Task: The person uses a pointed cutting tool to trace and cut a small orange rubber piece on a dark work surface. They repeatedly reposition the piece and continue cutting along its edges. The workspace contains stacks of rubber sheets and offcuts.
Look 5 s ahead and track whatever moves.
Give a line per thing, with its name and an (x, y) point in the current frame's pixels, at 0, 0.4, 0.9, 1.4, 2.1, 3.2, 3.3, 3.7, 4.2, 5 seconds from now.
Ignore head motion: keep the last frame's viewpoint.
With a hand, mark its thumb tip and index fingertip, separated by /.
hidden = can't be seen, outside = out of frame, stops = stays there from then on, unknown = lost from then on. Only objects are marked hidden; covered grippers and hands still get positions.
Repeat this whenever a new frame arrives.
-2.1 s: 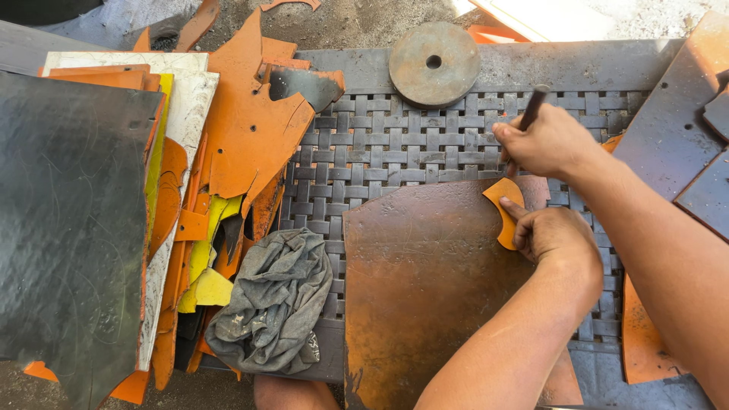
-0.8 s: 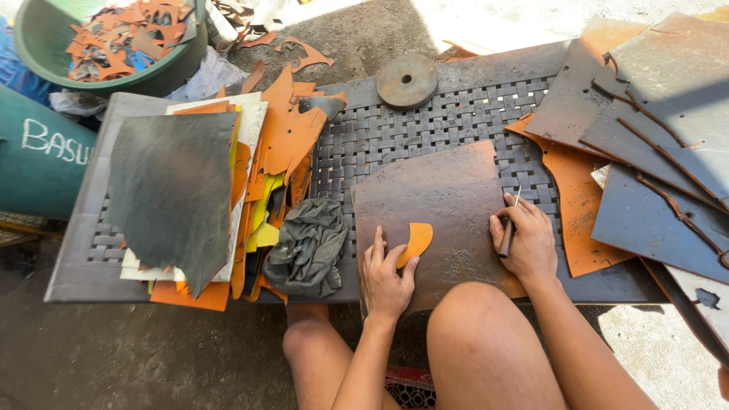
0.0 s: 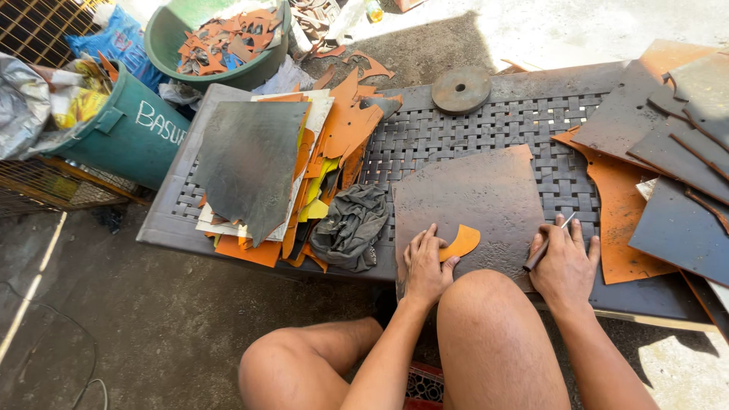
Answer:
small curved orange template: (462, 243) (492, 225) (432, 238) (421, 220) stops
awl with brown handle: (544, 246) (526, 234) (528, 234) (530, 235) (482, 233) (447, 237) (448, 238) (448, 239) (448, 239) (507, 226)
rusty brown pitted sheet: (469, 220) (495, 206) (495, 209) (492, 210) (494, 202) stops
left hand: (457, 259)/(444, 245) (485, 239)/(473, 225) (411, 238)/(415, 230) (415, 234)/(413, 227) (424, 240)/(420, 217) (419, 232)/(423, 216) (419, 233)/(424, 217) (419, 232)/(424, 216) (409, 232)/(424, 217) (417, 234)/(421, 217)
right hand: (537, 236)/(545, 226) (512, 224)/(520, 220) (518, 222)/(526, 211) (513, 227)/(523, 225) (461, 251)/(468, 216) (420, 249)/(432, 219) (420, 249)/(432, 219) (421, 249)/(434, 220) (420, 251)/(433, 222) (480, 218)/(504, 203)

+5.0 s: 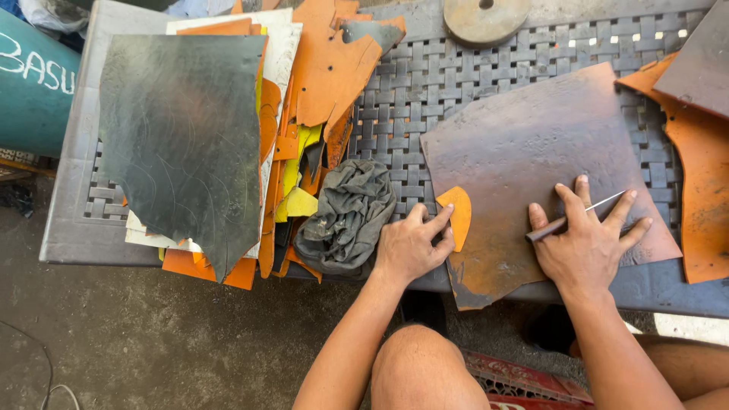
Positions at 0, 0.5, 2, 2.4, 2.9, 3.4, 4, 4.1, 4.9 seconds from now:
small curved orange template: (458, 213) (458, 210) (458, 208) (459, 204) (459, 205) (459, 204) (463, 239) (462, 235) (455, 207)
awl with brown handle: (566, 221) (520, 220) (488, 228) (496, 217) (495, 142) (507, 194) (505, 294) (481, 301) (472, 297)
rusty brown pitted sheet: (541, 182) (530, 170) stops
left hand: (447, 234)/(451, 210) (452, 229)/(452, 207) (456, 232)/(450, 207) (452, 216)/(448, 192) (442, 231)/(446, 193) (447, 227)/(446, 223) (457, 214)/(459, 214) (464, 211)/(468, 210) (466, 219)/(472, 218)
right hand: (531, 210)/(560, 188) (485, 234)/(494, 189) (457, 250)/(460, 206) (469, 231)/(472, 200) (472, 134)/(469, 162) (480, 174)/(480, 191) (484, 266)/(481, 261) (465, 280)/(464, 266) (450, 276)/(456, 267)

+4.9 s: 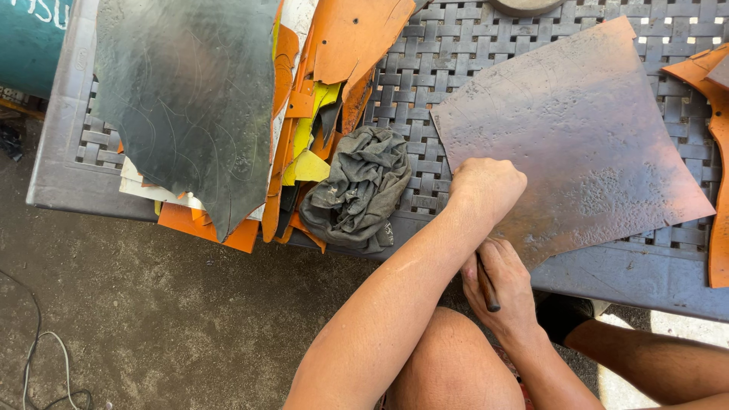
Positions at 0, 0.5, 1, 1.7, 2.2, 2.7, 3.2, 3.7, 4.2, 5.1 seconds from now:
small curved orange template: (473, 185) (471, 166) (472, 203) (476, 205) (477, 195) (477, 194) (474, 193) (472, 208) (471, 199) (502, 175)
awl with brown handle: (484, 279) (597, 248) (484, 156) (474, 158) (481, 123) (485, 122) (476, 113) (569, 200) (565, 199) (539, 215)
left hand: (483, 199)/(490, 199) (484, 206)/(493, 203) (517, 233)/(507, 230) (517, 229)/(500, 218) (499, 221)/(488, 201) (498, 218)/(487, 204) (497, 215)/(484, 204) (480, 253)/(473, 240) (447, 223)/(447, 194) (503, 200)/(499, 167)
right hand: (463, 256)/(470, 248) (582, 214)/(565, 216) (450, 164)/(465, 185) (446, 175)/(461, 182) (448, 126)/(457, 148) (455, 125)/(468, 148) (461, 120)/(477, 132) (546, 190)/(557, 186) (542, 188)/(552, 187) (506, 217)/(514, 189)

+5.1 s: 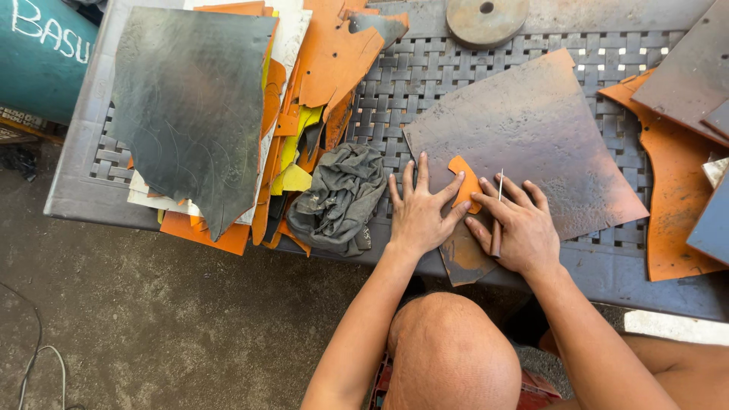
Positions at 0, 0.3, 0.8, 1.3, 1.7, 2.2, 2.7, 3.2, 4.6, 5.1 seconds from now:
small curved orange template: (466, 182) (468, 181) (467, 180) (468, 181) (468, 180) (467, 181) (468, 169) (471, 176) (487, 203) (471, 190)
awl with brown handle: (498, 218) (501, 215) (502, 214) (502, 215) (503, 214) (502, 214) (506, 208) (510, 135) (517, 233) (510, 231)
left hand: (468, 205)/(464, 176) (462, 200)/(460, 172) (465, 202)/(460, 174) (445, 198)/(460, 172) unknown
right hand: (469, 220)/(476, 195) (475, 213)/(479, 195) (477, 212)/(481, 194) (478, 211)/(481, 194) (478, 210)/(480, 193) (477, 211)/(480, 195) (481, 206)/(484, 190) (485, 123)/(472, 145) (495, 210)/(481, 218) (483, 207)/(483, 223)

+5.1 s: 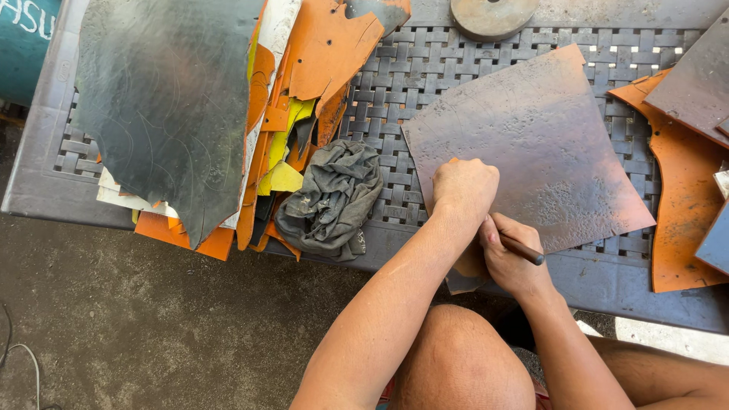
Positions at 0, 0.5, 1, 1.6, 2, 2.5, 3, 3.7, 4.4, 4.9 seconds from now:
small curved orange template: (469, 196) (454, 182) (463, 202) (465, 202) (465, 194) (464, 194) (463, 194) (444, 219) (444, 223) (480, 181)
awl with brown handle: (509, 243) (563, 145) (459, 161) (439, 157) (443, 131) (445, 130) (469, 117) (596, 182) (579, 223) (521, 207)
rusty brown pitted sheet: (522, 165) (522, 165) (522, 165) (522, 165) (522, 165) (522, 165) (522, 165) (520, 178) (516, 188) (516, 177)
left hand: (471, 198)/(471, 193) (496, 204)/(492, 202) (507, 216)/(497, 216) (504, 218)/(493, 214) (499, 215)/(488, 208) (493, 219)/(486, 217) (498, 223)/(491, 214) (464, 264)/(444, 242) (427, 220)/(439, 194) (485, 210)/(473, 181)
right hand: (483, 216)/(481, 232) (526, 119)/(513, 137) (435, 174)/(443, 185) (428, 175)/(448, 177) (417, 141)/(439, 151) (421, 139)/(441, 155) (444, 121)/(457, 141) (566, 183)/(596, 158) (567, 207)/(582, 207) (484, 220)/(493, 182)

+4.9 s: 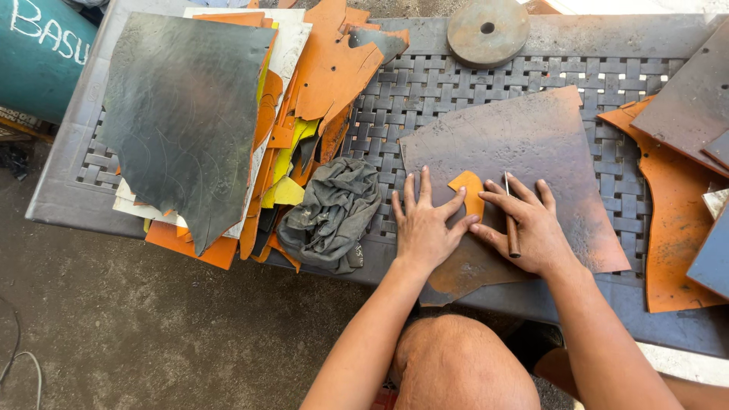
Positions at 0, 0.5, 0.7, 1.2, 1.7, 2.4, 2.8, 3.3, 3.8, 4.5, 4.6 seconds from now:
awl with brown handle: (510, 219) (506, 217) (507, 216) (507, 215) (508, 215) (507, 216) (508, 217) (504, 218) (534, 139) (523, 146) (531, 160)
left hand: (477, 221)/(465, 193) (466, 208)/(467, 184) (466, 207)/(467, 184) (465, 207)/(468, 184) (464, 207)/(468, 185) (464, 208)/(468, 184) (463, 209)/(468, 185) (476, 213)/(467, 182) (470, 203)/(468, 191) stops
right hand: (475, 231)/(484, 195) (476, 225)/(480, 193) (476, 224)/(480, 192) (476, 223)/(481, 192) (477, 223)/(482, 191) (478, 225)/(482, 191) (478, 225)/(482, 191) (476, 225)/(480, 194) (517, 127)/(495, 146) (500, 135)/(492, 157) (509, 144)/(498, 167)

